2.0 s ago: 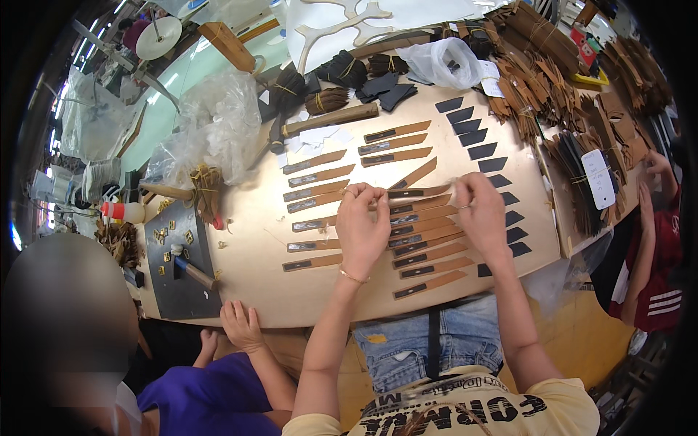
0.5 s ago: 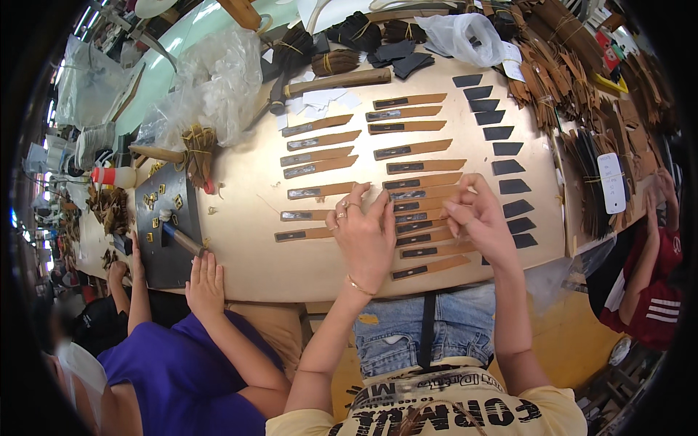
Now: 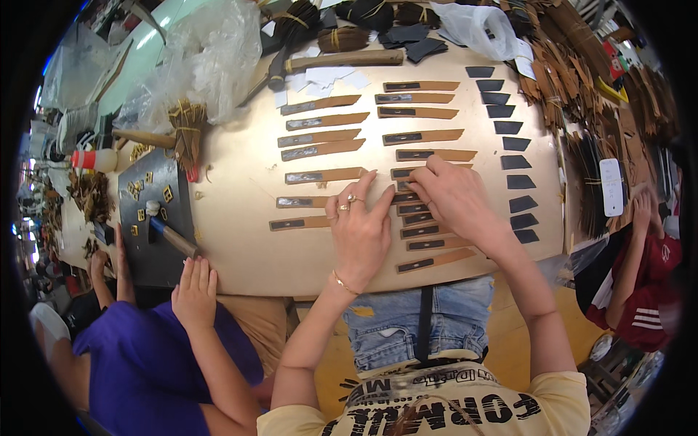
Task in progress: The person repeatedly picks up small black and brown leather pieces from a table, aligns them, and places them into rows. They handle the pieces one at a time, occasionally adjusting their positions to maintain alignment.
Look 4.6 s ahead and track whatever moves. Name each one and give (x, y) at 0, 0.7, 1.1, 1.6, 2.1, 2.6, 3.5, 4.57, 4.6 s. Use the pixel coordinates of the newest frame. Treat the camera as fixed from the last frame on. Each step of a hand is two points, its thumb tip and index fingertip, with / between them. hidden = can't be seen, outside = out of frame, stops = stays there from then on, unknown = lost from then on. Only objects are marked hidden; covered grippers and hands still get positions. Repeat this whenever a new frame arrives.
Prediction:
left hand: (380, 212)/(392, 189) (390, 217)/(399, 190) (397, 216)/(403, 192) (394, 215)/(400, 193) (397, 215)/(400, 193) (394, 215)/(400, 192) (369, 197)/(371, 173) (371, 121)/(371, 105) (369, 116)/(368, 102)
right hand: (417, 189)/(423, 183) (416, 199)/(416, 191) (415, 200)/(417, 185) (420, 202)/(415, 186) (418, 198)/(417, 185) (417, 192)/(419, 183) (543, 191)/(536, 205) (507, 156)/(487, 143) (502, 150)/(482, 136)

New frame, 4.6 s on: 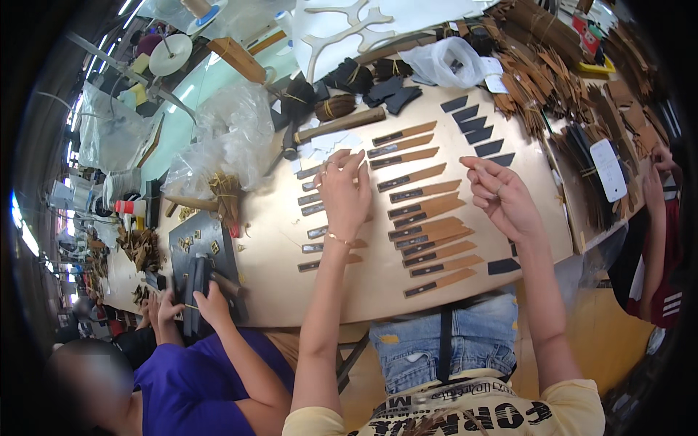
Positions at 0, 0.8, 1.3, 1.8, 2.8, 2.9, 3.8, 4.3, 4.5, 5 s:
brown leather strip with black patch: (400, 145) (390, 157) (396, 152) (387, 153) (398, 148) (400, 146) (406, 144) stops
left hand: (366, 169)/(365, 157) (374, 159)/(376, 158) (380, 158)/(367, 143) (372, 156)/(361, 148) (382, 158)/(370, 156) (381, 157)/(368, 157) (340, 151)/(334, 144) (258, 233)/(254, 227) (274, 260)/(274, 252) (320, 250)/(313, 240)
right hand: (477, 172)/(459, 165) (393, 164)/(399, 167) (392, 159)/(394, 163) (398, 159)/(400, 165) (393, 161)/(404, 169) (390, 156)/(401, 165) (630, 258)/(624, 271) (573, 262)/(572, 264) (573, 256)/(575, 251) (587, 205)/(589, 192)

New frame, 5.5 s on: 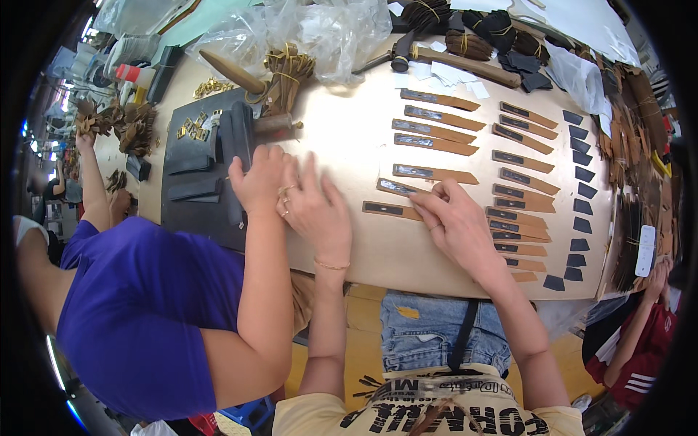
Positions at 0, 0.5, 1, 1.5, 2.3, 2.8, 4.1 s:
brown leather strip with black patch: (412, 192) (412, 193) (415, 194) (433, 198) (438, 192) (434, 201) (427, 201)
left hand: (338, 178)/(333, 158) (348, 191)/(343, 171) (380, 191)/(378, 184) (410, 214)/(399, 172) (416, 213)/(407, 173) (396, 208)/(383, 175) (403, 191)/(400, 164)
right hand: (420, 209)/(416, 198) (420, 211)/(416, 200) (418, 211)/(416, 199) (430, 215)/(427, 213) (433, 213)/(432, 214) (442, 218)/(441, 218) (430, 198)/(430, 200)

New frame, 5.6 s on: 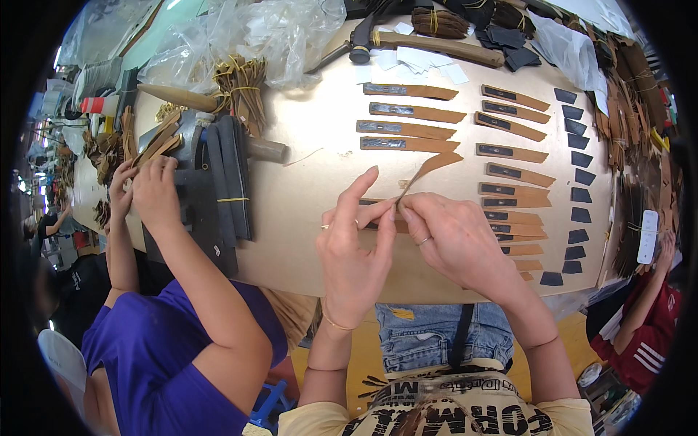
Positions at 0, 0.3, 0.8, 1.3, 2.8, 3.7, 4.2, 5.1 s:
brown leather strip with black patch: (421, 172) (421, 172) (421, 170) (426, 182) (402, 174) stops
brown leather strip with black patch: (409, 144) (409, 144) (409, 144) (409, 144) (425, 146) (428, 144) (427, 146) (400, 157)
left hand: (384, 211)/(371, 170) (385, 210)/(373, 168) (388, 208)/(373, 164) (379, 208)/(364, 177) (380, 165)/(375, 141) (391, 176)/(379, 132) (388, 174)/(375, 143) (357, 172)/(355, 160)
right hand: (411, 217)/(414, 212) (414, 217)/(417, 212) (413, 215)/(417, 211) (417, 212)/(431, 211) (428, 180)/(424, 183) (416, 177)/(416, 173) (418, 177)/(422, 172) (481, 137)/(476, 165)

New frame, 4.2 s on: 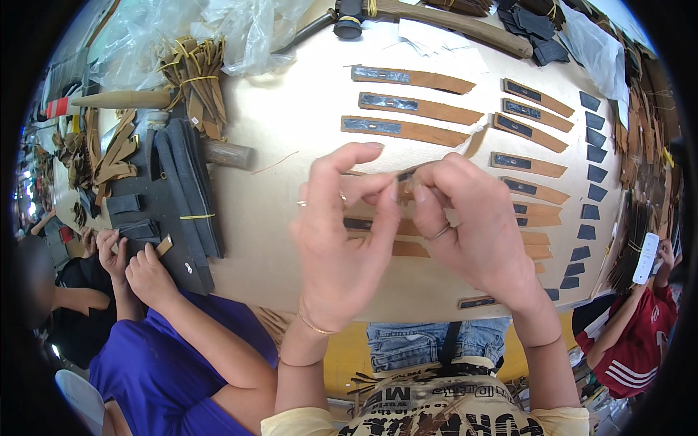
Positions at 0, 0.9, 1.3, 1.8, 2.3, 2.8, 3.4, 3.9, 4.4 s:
brown leather strip with black patch: (436, 163) (400, 172) (395, 162) stops
brown leather strip with black patch: (405, 130) (405, 130) (405, 130) (431, 144) (427, 133) (427, 132) (434, 138) stops
left hand: (381, 189)/(367, 153) (342, 180)/(340, 166) (337, 139)/(332, 116) (365, 163)/(371, 128) (386, 180)/(376, 110) (390, 181)/(386, 113) (384, 182)/(363, 131) (386, 182)/(354, 113) (390, 184)/(352, 108)
right hand: (419, 194)/(424, 188) (501, 149)/(490, 180) (495, 168)/(472, 149) (426, 177)/(421, 168) (419, 186)/(415, 176) (423, 184)/(420, 179) (419, 182)/(417, 174) stops

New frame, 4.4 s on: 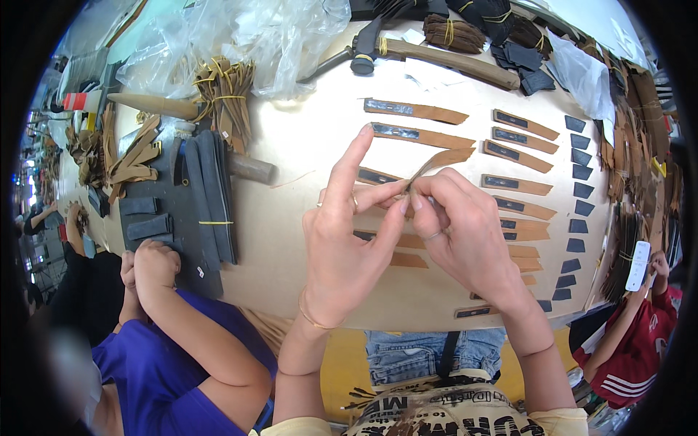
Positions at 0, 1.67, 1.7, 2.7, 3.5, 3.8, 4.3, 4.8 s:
brown leather strip with black patch: (432, 161) (414, 161) stops
brown leather strip with black patch: (422, 136) (422, 136) (424, 137) (423, 132) (361, 100) (370, 112) (419, 129) (432, 131)
left hand: (395, 200)/(366, 135) (378, 135)/(366, 125) (376, 136)/(367, 128) (370, 147)/(358, 115) (305, 118)/(297, 87) (322, 131)/(306, 104) (378, 150)/(359, 109) (398, 162)/(385, 116)
right hand: (416, 200)/(418, 194) (507, 183)/(497, 185) (500, 183)/(486, 182) (477, 185)/(480, 183) (562, 301)/(562, 298) (553, 293)/(563, 288) (612, 250)/(617, 239) (430, 167)/(431, 161)

